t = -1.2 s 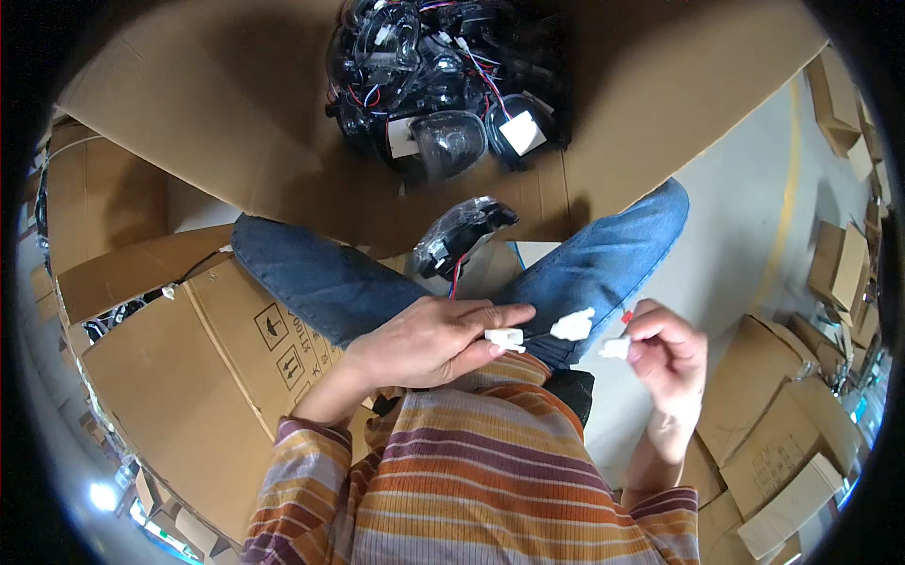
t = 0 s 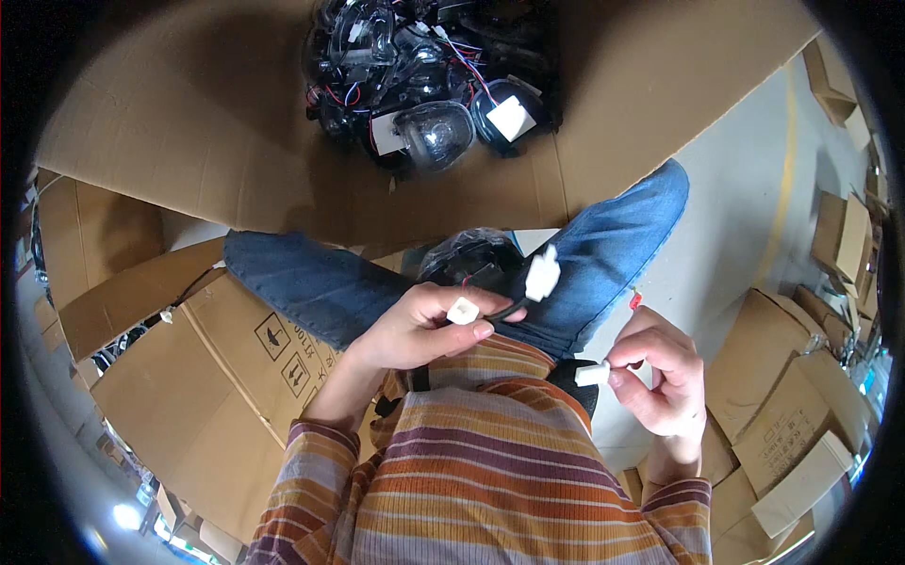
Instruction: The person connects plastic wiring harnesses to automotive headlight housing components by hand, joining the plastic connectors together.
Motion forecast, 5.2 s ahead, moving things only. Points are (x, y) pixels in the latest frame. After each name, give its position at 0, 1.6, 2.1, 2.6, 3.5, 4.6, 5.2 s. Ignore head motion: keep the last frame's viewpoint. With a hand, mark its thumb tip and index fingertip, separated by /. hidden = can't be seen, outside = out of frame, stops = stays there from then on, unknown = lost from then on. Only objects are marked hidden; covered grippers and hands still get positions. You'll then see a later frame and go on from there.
small white test connector with lead: (593, 374) (562, 332) (592, 321) (591, 291) (543, 334) (581, 337) (578, 348)
black headlight housing with wires: (509, 117) (509, 117) (509, 117) (516, 127) (447, 235) (452, 229) (460, 244)
right hand: (607, 372)/(610, 364) (579, 335)/(585, 335) (604, 323)/(609, 321) (606, 298)/(608, 297) (559, 337)/(563, 333) (601, 338)/(606, 333) (597, 347)/(604, 339)

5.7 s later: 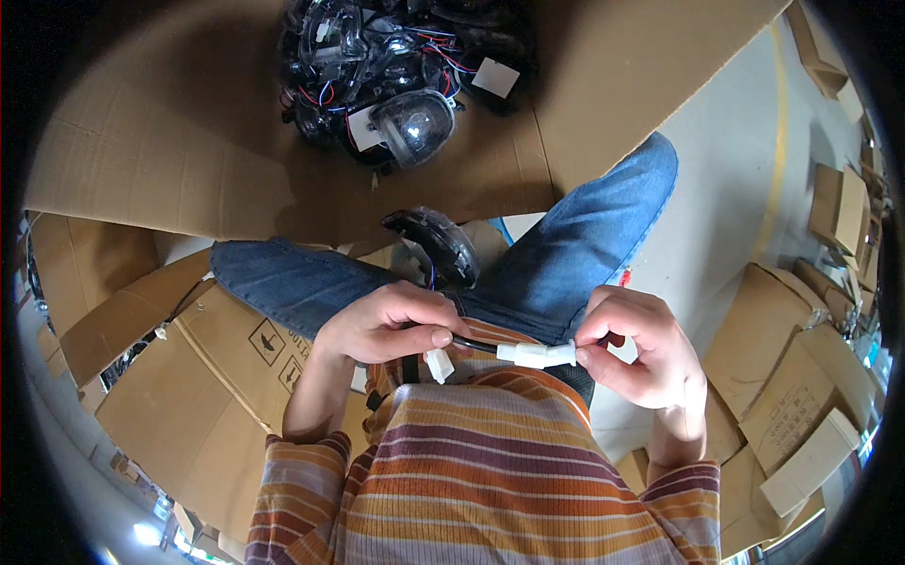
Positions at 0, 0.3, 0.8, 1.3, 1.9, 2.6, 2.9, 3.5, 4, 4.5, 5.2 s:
small white test connector with lead: (561, 355) (562, 344) (575, 327) (547, 335) (542, 300) (545, 288) (539, 298) (527, 318) (511, 355) (515, 329) (523, 292)
black headlight housing with wires: (434, 246) (458, 244) (102, 401) hidden hidden hidden hidden hidden hidden hidden hidden
black headlight housing with wires: (414, 127) (414, 127) (414, 127) (414, 127) (431, 130) (471, 163) (466, 164) (416, 134) (414, 238) (399, 230) (418, 219)
right hand: (584, 348)/(590, 346) (581, 343)/(588, 342) (589, 329)/(591, 325) (559, 337)/(564, 333) (558, 307)/(562, 298) (565, 291)/(567, 283) unknown

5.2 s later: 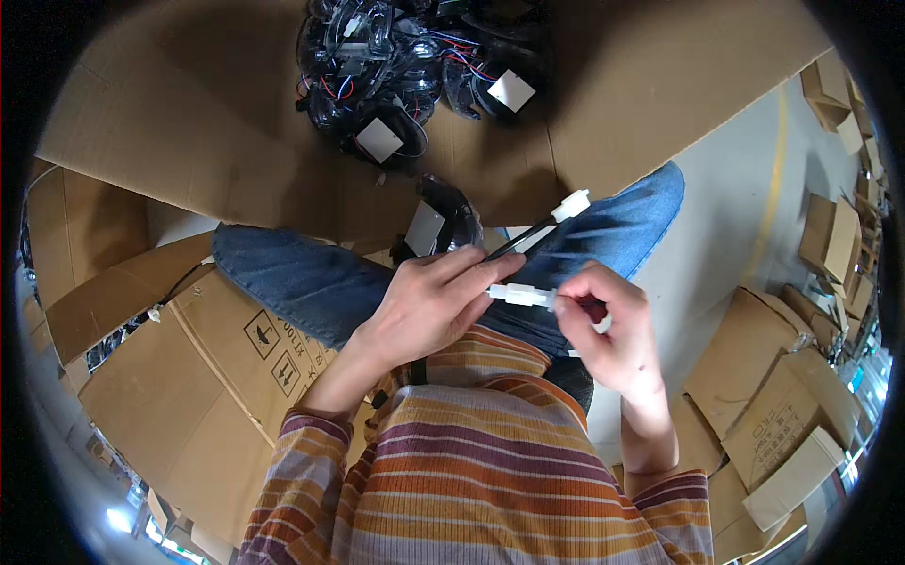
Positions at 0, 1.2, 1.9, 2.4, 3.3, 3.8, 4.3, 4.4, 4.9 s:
small white test connector with lead: (544, 298) (587, 345) (569, 344) (629, 316) (569, 317) (555, 297) (541, 315) (538, 317) (520, 330)
black headlight housing with wires: (441, 222) (444, 242) (460, 244) (384, 283) hidden hidden hidden hidden hidden
black headlight housing with wires: (383, 138) (383, 138) (383, 138) (383, 138) (382, 139) (385, 145) (455, 168) (442, 171) (458, 238)
left hand: (479, 290)/(515, 255) (462, 322)/(470, 311) (465, 330)/(456, 335) (164, 467)/(163, 454) (379, 164)/(382, 164) (409, 171)/(401, 175) (454, 189)/(465, 188) (468, 214)/(482, 202) (473, 304)/(498, 258)
right hand: (567, 304)/(572, 305) (604, 343)/(605, 333) (584, 350)/(592, 342) (632, 320)/(637, 312) (584, 318)/(589, 313) (572, 303)/(575, 292) (562, 317)/(563, 311) unknown

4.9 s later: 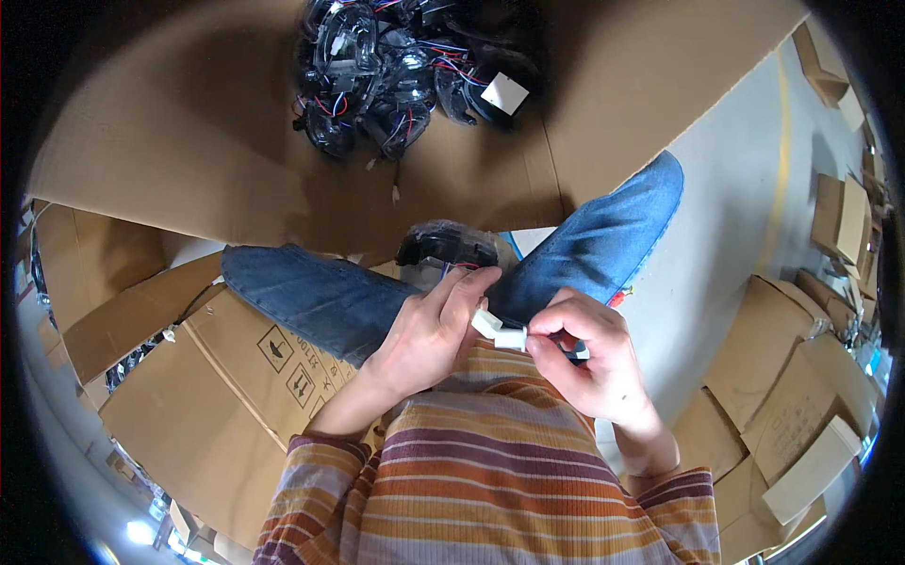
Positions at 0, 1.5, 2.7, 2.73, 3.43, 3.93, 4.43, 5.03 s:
small white test connector with lead: (511, 339) (532, 382) (545, 382) (549, 384) (535, 328) (538, 342) (558, 331) (579, 286)
black headlight housing with wires: (448, 250) (518, 285) (411, 252) (411, 250) (459, 252) hidden hidden hidden
left hand: (469, 313)/(489, 268) (453, 236)/(437, 260) (466, 332)/(487, 331) (467, 344)/(485, 344) (493, 343)/(486, 343) unknown
right hand: (534, 342)/(538, 336) (544, 379)/(547, 375) (559, 374)/(559, 367) (561, 381)/(563, 375) (549, 336)/(555, 333) (555, 347)/(558, 348) (575, 336)/(580, 338) (596, 297)/(592, 301)

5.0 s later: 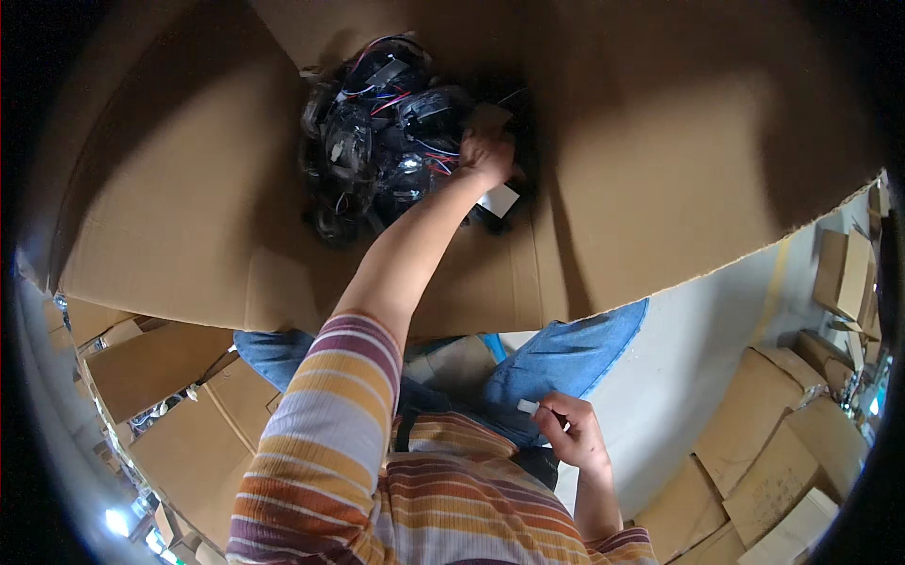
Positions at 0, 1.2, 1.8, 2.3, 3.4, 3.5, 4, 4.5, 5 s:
small white test connector with lead: (527, 407) (480, 425) (462, 423) (456, 400) (486, 481) (489, 480) (488, 475) (488, 482) (518, 488)
black headlight housing with wires: (489, 124) (448, 450) (467, 460) (446, 432) (398, 426) (397, 431) (407, 435) (412, 435) (390, 427)
left hand: (509, 152)/(504, 127) (484, 389)/(469, 369) (486, 397)/(501, 404) (462, 384)/(478, 372) (442, 475)/(444, 467) (434, 476)/(436, 466) (437, 480)/(437, 470) (439, 479)/(437, 470) (442, 450)/(456, 446)
right hand: (541, 417)/(537, 420) (494, 435)/(493, 430) (478, 432)/(482, 428) (466, 410)/(465, 404) (498, 483)/(497, 480) (501, 484)/(502, 482) (499, 481)/(502, 480) (502, 485)/(506, 487) (525, 491)/(528, 492)

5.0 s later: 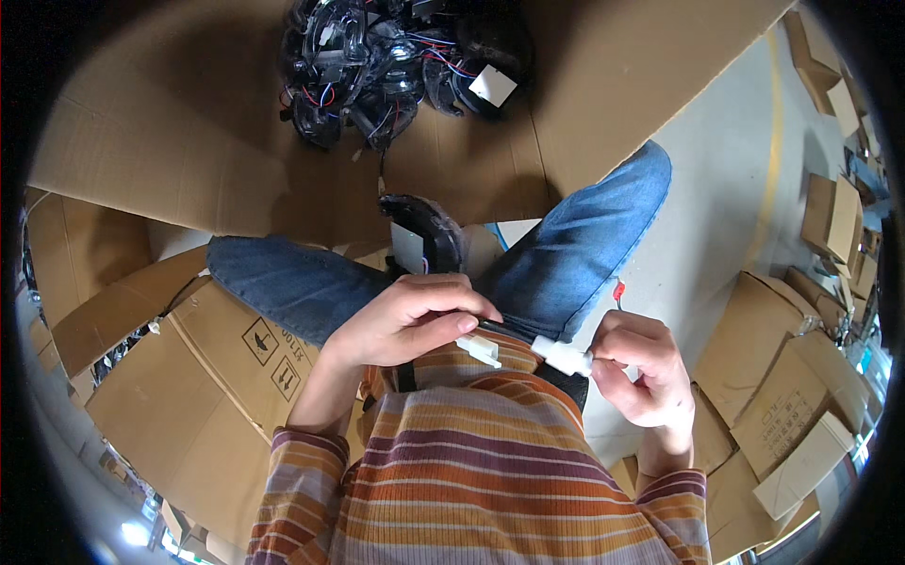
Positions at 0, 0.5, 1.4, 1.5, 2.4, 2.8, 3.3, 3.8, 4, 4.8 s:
small white test connector with lead: (583, 364) (570, 374) (555, 352) (549, 346) (553, 303) (548, 300) (517, 342) (521, 355) (537, 353) (553, 369)
black headlight housing with wires: (423, 236) (462, 248) hidden (103, 483) hidden hidden hidden hidden hidden hidden
black headlight housing with wires: (492, 86) (492, 86) (492, 86) (492, 86) (471, 92) (429, 151) (471, 235) (446, 218) (457, 244) (468, 243)
left hand: (475, 326)/(491, 318) (459, 337)/(476, 329) (149, 563)/(138, 552) (98, 464)/(83, 436) (450, 66)/(447, 70) (426, 97)/(431, 106) (450, 206)/(471, 207) (475, 284)/(498, 258) (475, 298)/(497, 292) (485, 355)/(467, 353)
right hand: (591, 368)/(597, 368) (587, 377)/(592, 374) (574, 350)/(578, 353) (569, 347)/(573, 348) (572, 310)/(568, 322) (570, 311)/(566, 312) (538, 345)/(540, 346) (541, 362)/(545, 362) (558, 363)/(562, 363) (566, 377)/(577, 372)

